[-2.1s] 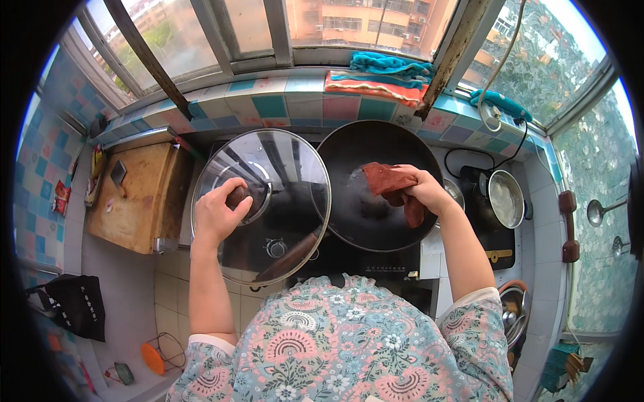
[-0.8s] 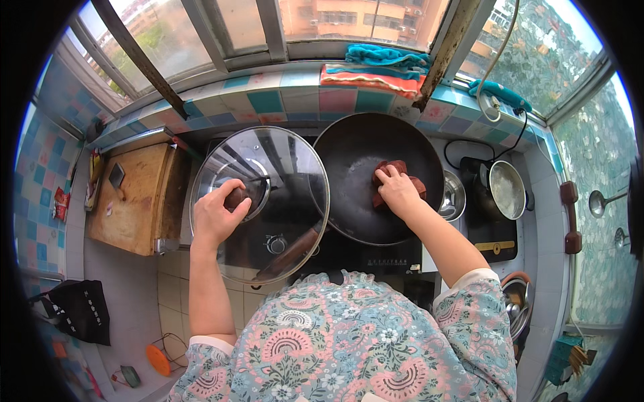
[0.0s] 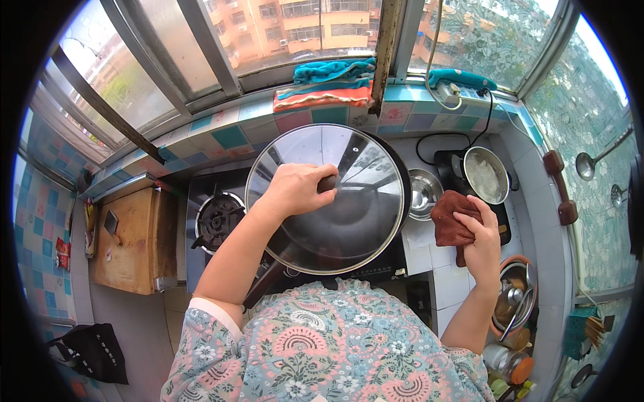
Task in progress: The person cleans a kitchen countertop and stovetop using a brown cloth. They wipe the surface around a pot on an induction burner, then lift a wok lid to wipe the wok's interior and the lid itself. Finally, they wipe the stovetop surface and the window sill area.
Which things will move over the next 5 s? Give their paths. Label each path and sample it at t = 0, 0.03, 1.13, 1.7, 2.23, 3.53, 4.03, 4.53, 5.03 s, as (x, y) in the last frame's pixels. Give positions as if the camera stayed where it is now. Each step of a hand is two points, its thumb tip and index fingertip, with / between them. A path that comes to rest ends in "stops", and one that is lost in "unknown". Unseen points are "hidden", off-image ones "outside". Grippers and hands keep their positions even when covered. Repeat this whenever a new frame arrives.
brown cloth: (453, 221) (456, 222) (358, 163) (326, 157) (330, 154) (333, 138) (340, 143) (283, 185) (286, 186)
glass wok lid: (325, 198) (330, 198) (336, 187) (342, 190) stops
left hand: (331, 191)/(332, 175) (337, 190)/(338, 175) (372, 198)/(353, 144) (319, 177)/(317, 148) (324, 170)/(322, 141) (316, 146)/(330, 130) (314, 149)/(338, 136) (289, 216)/(291, 184) (299, 208)/(295, 182)
right hand: (465, 234)/(458, 216) (466, 236)/(460, 218) (367, 200)/(369, 149) (337, 190)/(342, 167) (338, 189)/(344, 167) (335, 189)/(343, 168) (347, 195)/(354, 162) (368, 173)/(362, 158) (366, 164)/(357, 154)

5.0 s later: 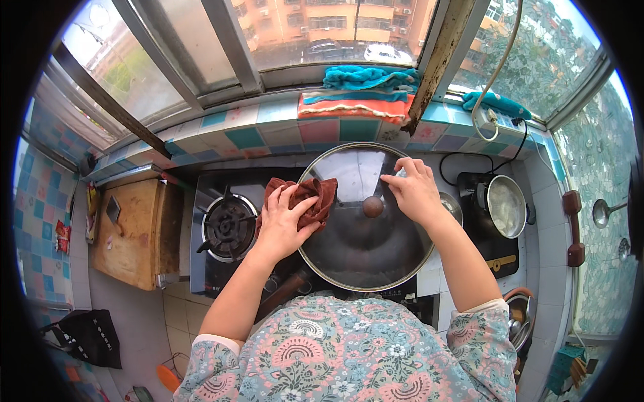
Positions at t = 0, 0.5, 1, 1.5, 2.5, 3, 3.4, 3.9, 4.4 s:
brown cloth: (305, 202) (304, 222) (306, 223) (319, 231) (405, 260) (457, 279) (464, 273) (421, 265) (435, 292)
glass wok lid: (366, 216) (367, 217) (366, 216) (363, 218) (371, 223) (366, 216) (343, 170) (325, 221) (371, 232)
left hand: (316, 228)/(315, 200) (309, 250)/(324, 230) (318, 248)/(330, 227) (326, 258)/(338, 228) (407, 271)/(413, 250) (378, 211)/(368, 195) (328, 146)/(332, 150) (321, 197)/(340, 207) (289, 193)/(316, 196)
right hand: (393, 188)/(384, 175) (399, 232)/(398, 200) (400, 229)/(395, 196) unknown

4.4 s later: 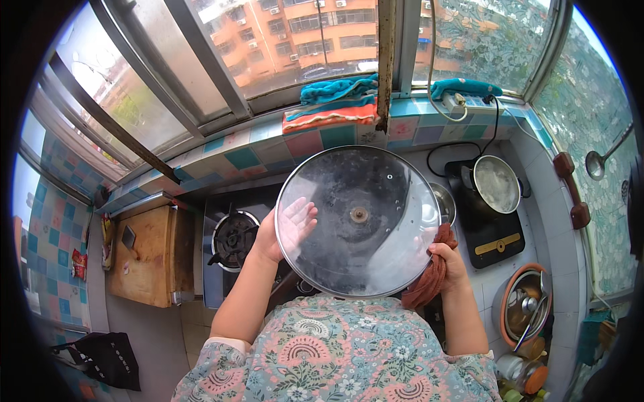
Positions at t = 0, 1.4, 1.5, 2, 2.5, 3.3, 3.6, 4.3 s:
brown cloth: (431, 271) (441, 178) (417, 173) (454, 213) (439, 248) (422, 267) (419, 268) (427, 272)
glass wok lid: (357, 221) (346, 192) (349, 183) (348, 177) (344, 216) (348, 221) (352, 213) (353, 209)
left hand: (281, 196)/(306, 198) (271, 194)/(275, 177) (271, 193)/(275, 173) (273, 214)/(272, 203) (319, 245)/(326, 240) (324, 281)/(341, 264) (320, 276)/(340, 256) (321, 270)/(340, 247)
right hand: (432, 246)/(426, 231) (427, 190)/(443, 157) (406, 191)/(404, 159) (458, 202)/(459, 189) (431, 227)/(441, 224) (418, 248)/(420, 244) (414, 250)/(418, 245) (432, 252)/(432, 244)

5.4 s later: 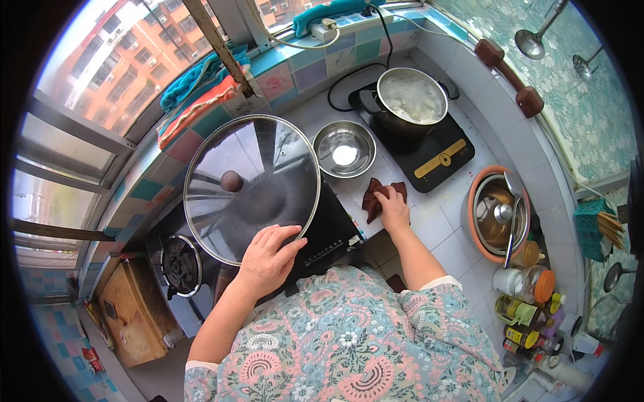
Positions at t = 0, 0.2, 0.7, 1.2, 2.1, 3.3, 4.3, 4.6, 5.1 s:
brown cloth: (381, 198) (380, 182) (388, 203) (461, 275) (428, 233) (423, 233) (417, 228) (389, 240) (357, 234)
left hand: (289, 252)/(302, 239) (312, 249)/(327, 237) (352, 260)/(368, 251) (324, 298)/(334, 293) (323, 310)/(328, 305) (381, 244)/(388, 226) (357, 262)/(352, 241) (339, 294)/(331, 277) (336, 309)/(333, 299)
right hand: (386, 208)/(377, 192) (384, 190)/(380, 171) (386, 211)/(384, 189) (449, 280)/(464, 265) (413, 237)/(405, 219) (410, 236)/(396, 216) (418, 232)/(400, 212) (401, 237)/(384, 220) (374, 241)/(346, 233)

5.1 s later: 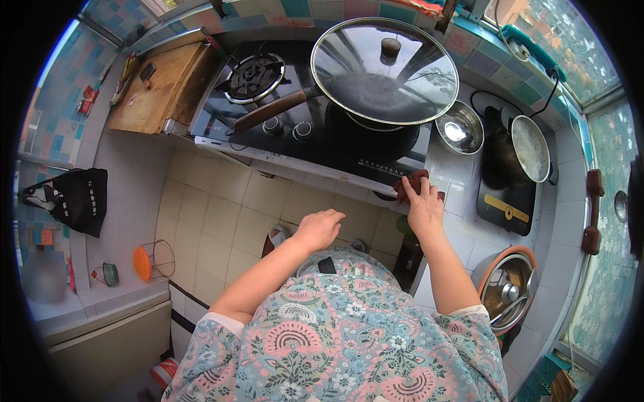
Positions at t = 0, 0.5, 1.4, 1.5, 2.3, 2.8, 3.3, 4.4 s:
brown cloth: (413, 187) (358, 163) (306, 157) (309, 158) (236, 155) (253, 166) (234, 113) (283, 94)
glass wok lid: (384, 71) (384, 71) (384, 71) (384, 71) (387, 69) (387, 66) (373, 55) (385, 63)
black wok with wooden handle: (382, 82) (382, 82) (382, 82) (382, 82) (385, 78) (386, 75) (373, 62) (384, 71)
left hand: (335, 225)/(341, 217) (281, 221)/(287, 215) (221, 198)/(228, 193) (221, 195)/(228, 189) (228, 141)/(245, 135) (258, 143)/(271, 129) (231, 85)/(252, 89) (288, 95)/(298, 79)
right hand: (417, 206)/(406, 178) (348, 176)/(350, 151) (307, 173)/(308, 149) (311, 175)/(313, 150) (296, 108)/(304, 115) (320, 129)/(319, 133) (287, 84)/(287, 83) (347, 158)/(353, 152)

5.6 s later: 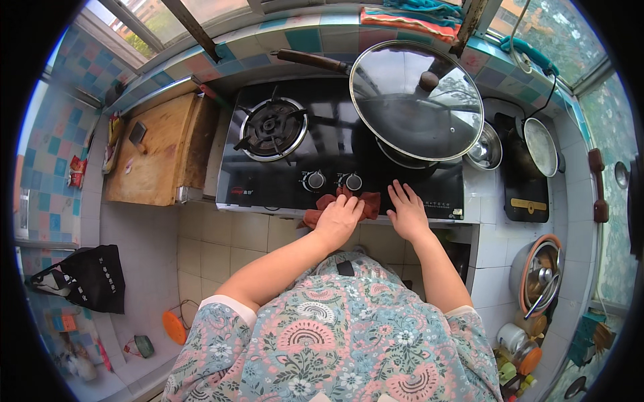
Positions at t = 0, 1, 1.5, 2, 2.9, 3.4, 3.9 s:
brown cloth: (344, 206) (289, 174) (283, 177) (266, 181) (434, 193) stops
left hand: (351, 222)/(360, 202) (287, 187)/(291, 169) (283, 190)/(286, 170) (266, 192)/(272, 174) (434, 204)/(444, 186) (432, 196)/(441, 178) (433, 194)/(440, 177)
right hand: (391, 212)/(391, 187) (390, 213)/(391, 188) (388, 212)/(390, 187) (392, 214)/(393, 189) (496, 231)/(498, 224) (514, 229)/(523, 216) (516, 221)/(520, 208)

